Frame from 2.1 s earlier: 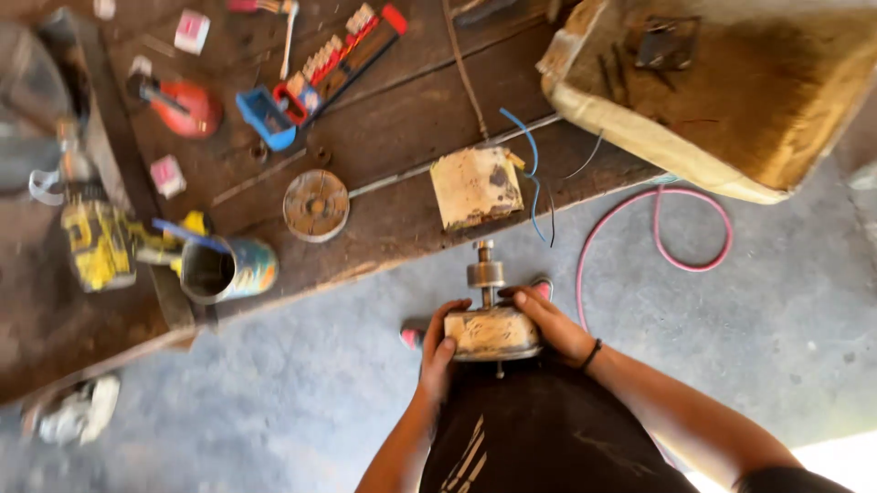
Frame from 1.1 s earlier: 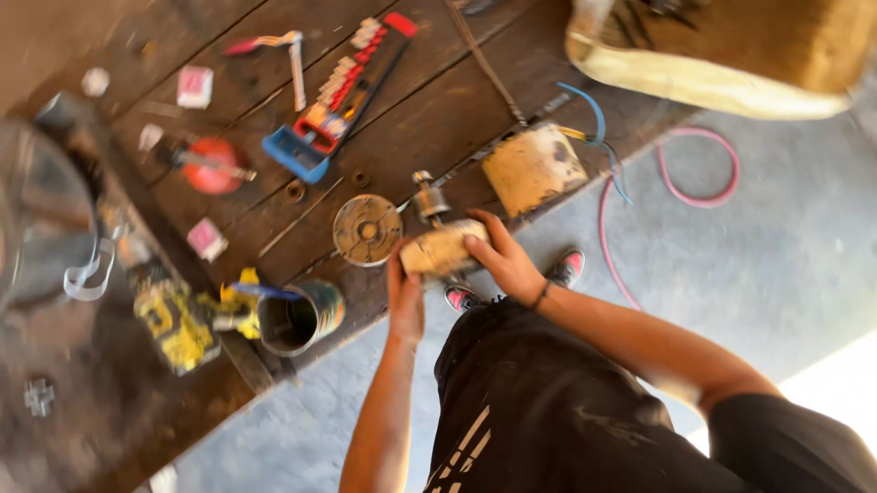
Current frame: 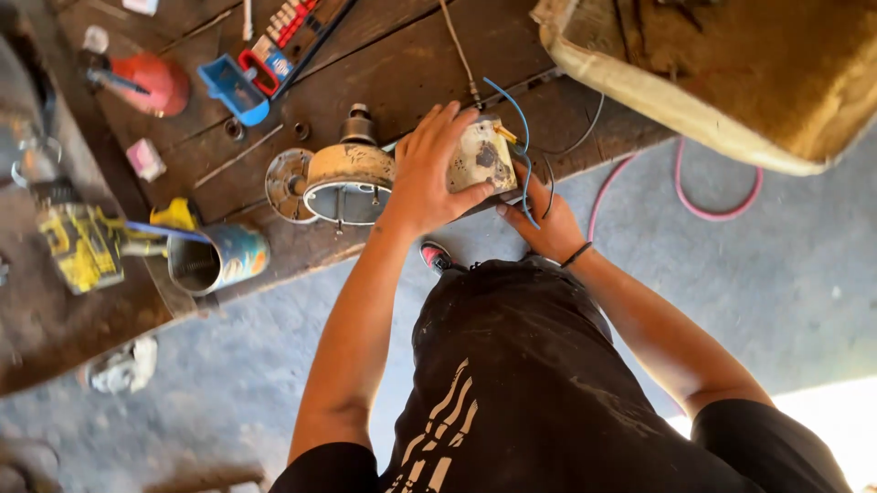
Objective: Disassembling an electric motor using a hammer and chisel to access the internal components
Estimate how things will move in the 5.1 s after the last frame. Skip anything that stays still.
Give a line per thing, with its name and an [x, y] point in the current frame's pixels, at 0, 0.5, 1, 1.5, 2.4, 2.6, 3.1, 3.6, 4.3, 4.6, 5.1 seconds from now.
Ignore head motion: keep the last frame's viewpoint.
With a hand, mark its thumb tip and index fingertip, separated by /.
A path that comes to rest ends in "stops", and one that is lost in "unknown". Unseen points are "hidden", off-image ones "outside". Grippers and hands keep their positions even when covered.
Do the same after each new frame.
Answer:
cream stator housing with copper windings and wires: [476, 160] [450, 168] [464, 128] [449, 118] [446, 127] [444, 125] [454, 129] [456, 135] [478, 142] [470, 153] [450, 178]
left hand: [494, 190]/[475, 110] [453, 213]/[415, 127] [471, 170]/[440, 84] [440, 103]/[420, 59] [433, 122]/[408, 69] [429, 122]/[407, 75] [430, 127]/[415, 79] [458, 158]/[419, 105] [493, 185]/[456, 119] [486, 196]/[440, 135] [458, 234]/[406, 178]
right hand: [501, 212]/[510, 163] [494, 196]/[491, 146] [514, 138]/[497, 115] [490, 116]/[486, 77] [485, 145]/[494, 134] [491, 142]/[497, 132] [500, 153]/[505, 138] [502, 162]/[509, 121] [495, 226]/[494, 209] [491, 234]/[491, 219] [501, 234]/[487, 203]

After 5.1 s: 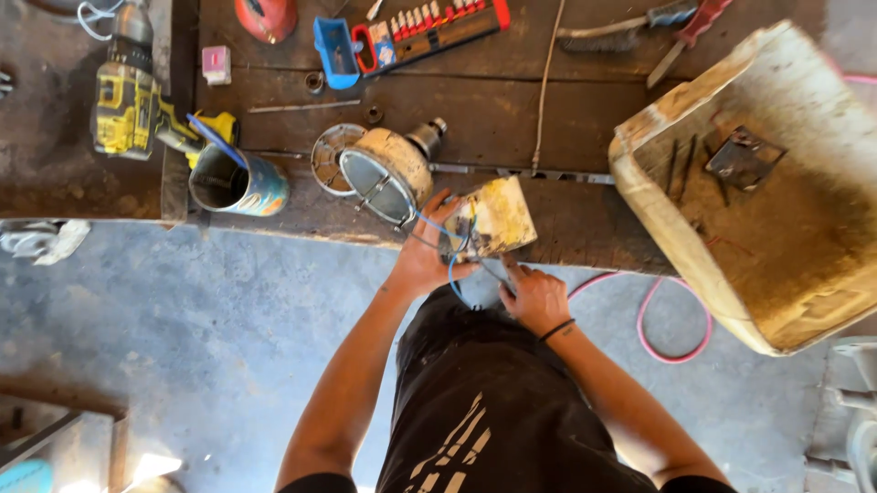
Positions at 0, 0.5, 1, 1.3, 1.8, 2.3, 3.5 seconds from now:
left hand: [477, 270]/[459, 202] [470, 265]/[454, 192] [443, 285]/[448, 240] [437, 278]/[446, 242] [439, 292]/[448, 275] [442, 277]/[426, 249] outside
right hand: [502, 287]/[503, 255] [490, 291]/[500, 273] [474, 308]/[492, 313] [468, 308]/[484, 311] [469, 298]/[483, 298] [555, 413]/[562, 385] outside

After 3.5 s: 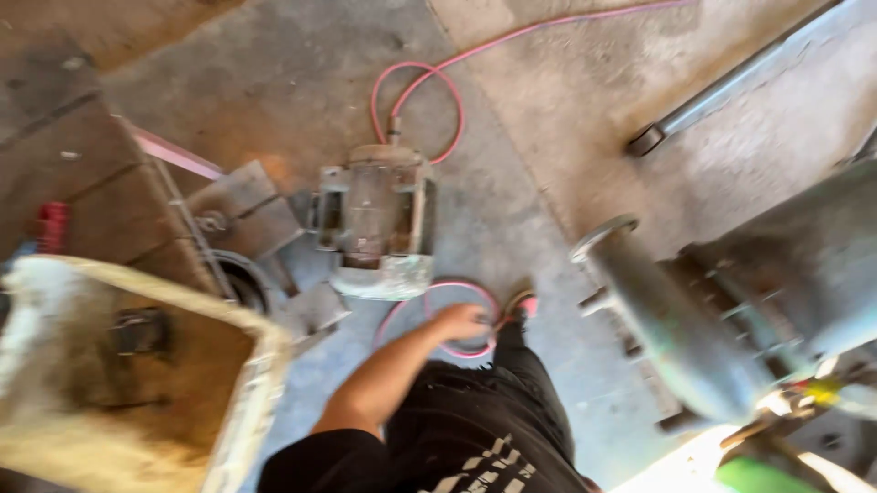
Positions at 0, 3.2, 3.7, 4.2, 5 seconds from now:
left hand: [490, 332]/[491, 322] outside outside outside outside

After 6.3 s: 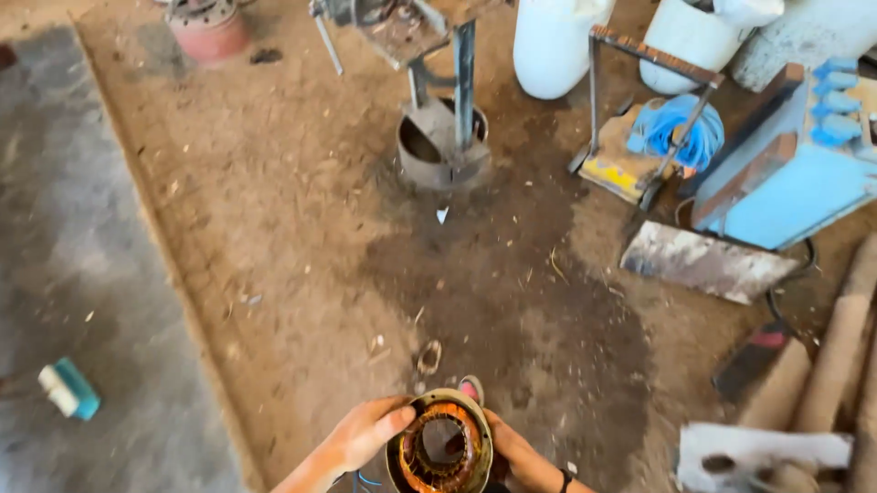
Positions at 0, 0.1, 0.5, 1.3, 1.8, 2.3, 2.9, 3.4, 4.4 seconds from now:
cream stator housing with copper windings and wires: [440, 442] [456, 336] [523, 183] outside outside outside stops
steel chisel: hidden hidden hidden hidden hidden outside [413, 11] [409, 31] outside
left hand: [413, 401]/[422, 405] [433, 305]/[437, 301] [525, 126]/[508, 138] outside outside outside outside [415, 23]/[406, 28] outside
right hand: [495, 417]/[457, 403] [513, 310]/[467, 298] [541, 152]/[512, 170] outside outside outside outside outside outside

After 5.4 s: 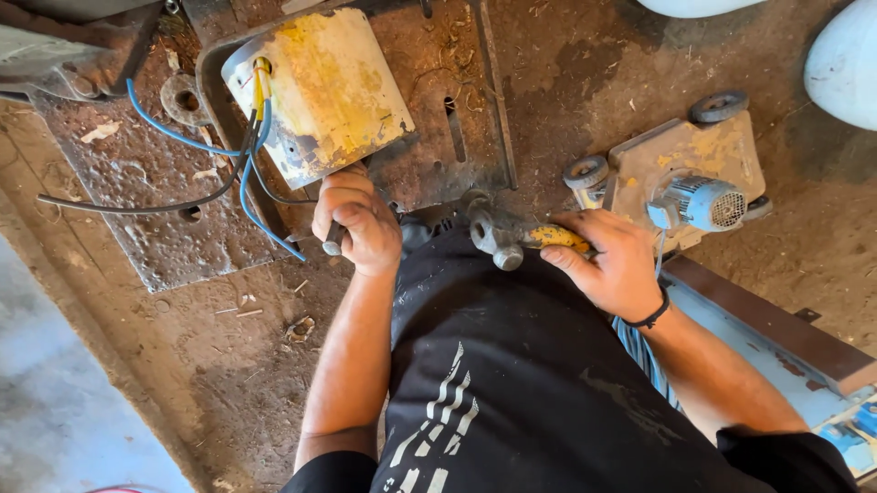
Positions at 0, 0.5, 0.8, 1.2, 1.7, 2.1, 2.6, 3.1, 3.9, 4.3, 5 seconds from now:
ball-peen hammer with yellow handle: [545, 237] [547, 234] [550, 250] [555, 248] [677, 350] [759, 305] [648, 241] [575, 252] [442, 301] [327, 337] [315, 367]
steel chisel: [337, 233] [351, 228] [361, 227] [410, 201] [423, 184] [422, 174] [409, 208] [285, 324] [312, 315] [332, 278] [305, 212]
left hand: [341, 213]/[367, 217] [356, 205]/[375, 210] [361, 200]/[384, 202] [394, 177]/[411, 181] [404, 166]/[418, 160] [401, 156]/[413, 150] [424, 214]/[414, 221] [258, 315]/[286, 310] [292, 372]/[277, 371] [328, 264]/[355, 286] [274, 240]/[275, 243]
right hand: [544, 252]/[554, 225] [555, 249]/[557, 222] [560, 261]/[551, 232] [579, 258]/[560, 217] [586, 279]/[567, 245] [672, 258]/[671, 252] [636, 280]/[633, 239] [575, 275]/[589, 273] [434, 323]/[451, 291] [301, 351]/[325, 334] [280, 369]/[301, 360]

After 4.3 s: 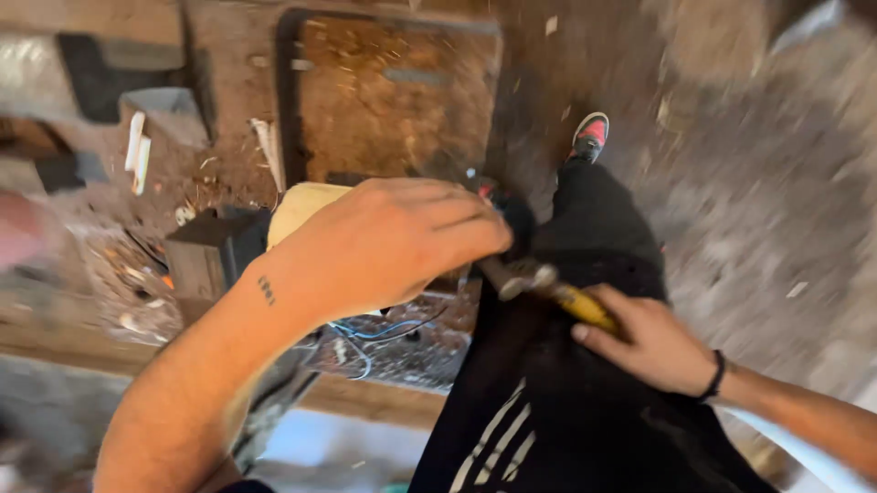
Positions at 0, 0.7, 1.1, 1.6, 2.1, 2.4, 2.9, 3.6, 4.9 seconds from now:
ball-peen hammer with yellow handle: [575, 301] [608, 326] [577, 360] [532, 380] [475, 392] [515, 458] [529, 423] [507, 405] [531, 427]
steel chisel: [491, 267] [425, 255] [424, 274] [405, 269] [403, 268] [399, 257] [391, 260] [389, 246] [388, 243]
left hand: [465, 265]/[497, 253] [440, 292]/[444, 293] [430, 292]/[438, 292] [407, 283]/[426, 287] [415, 291]/[429, 279] [411, 285]/[427, 277] [413, 284]/[423, 282] [409, 278]/[420, 276] [416, 278]/[419, 267]
right hand: [577, 331]/[581, 301] [597, 355]/[606, 333] [569, 390]/[576, 374] [526, 403]/[528, 385] [481, 410]/[479, 361] [516, 444]/[497, 408] [535, 441]/[522, 394] [513, 421]/[506, 370] [534, 444]/[527, 399]

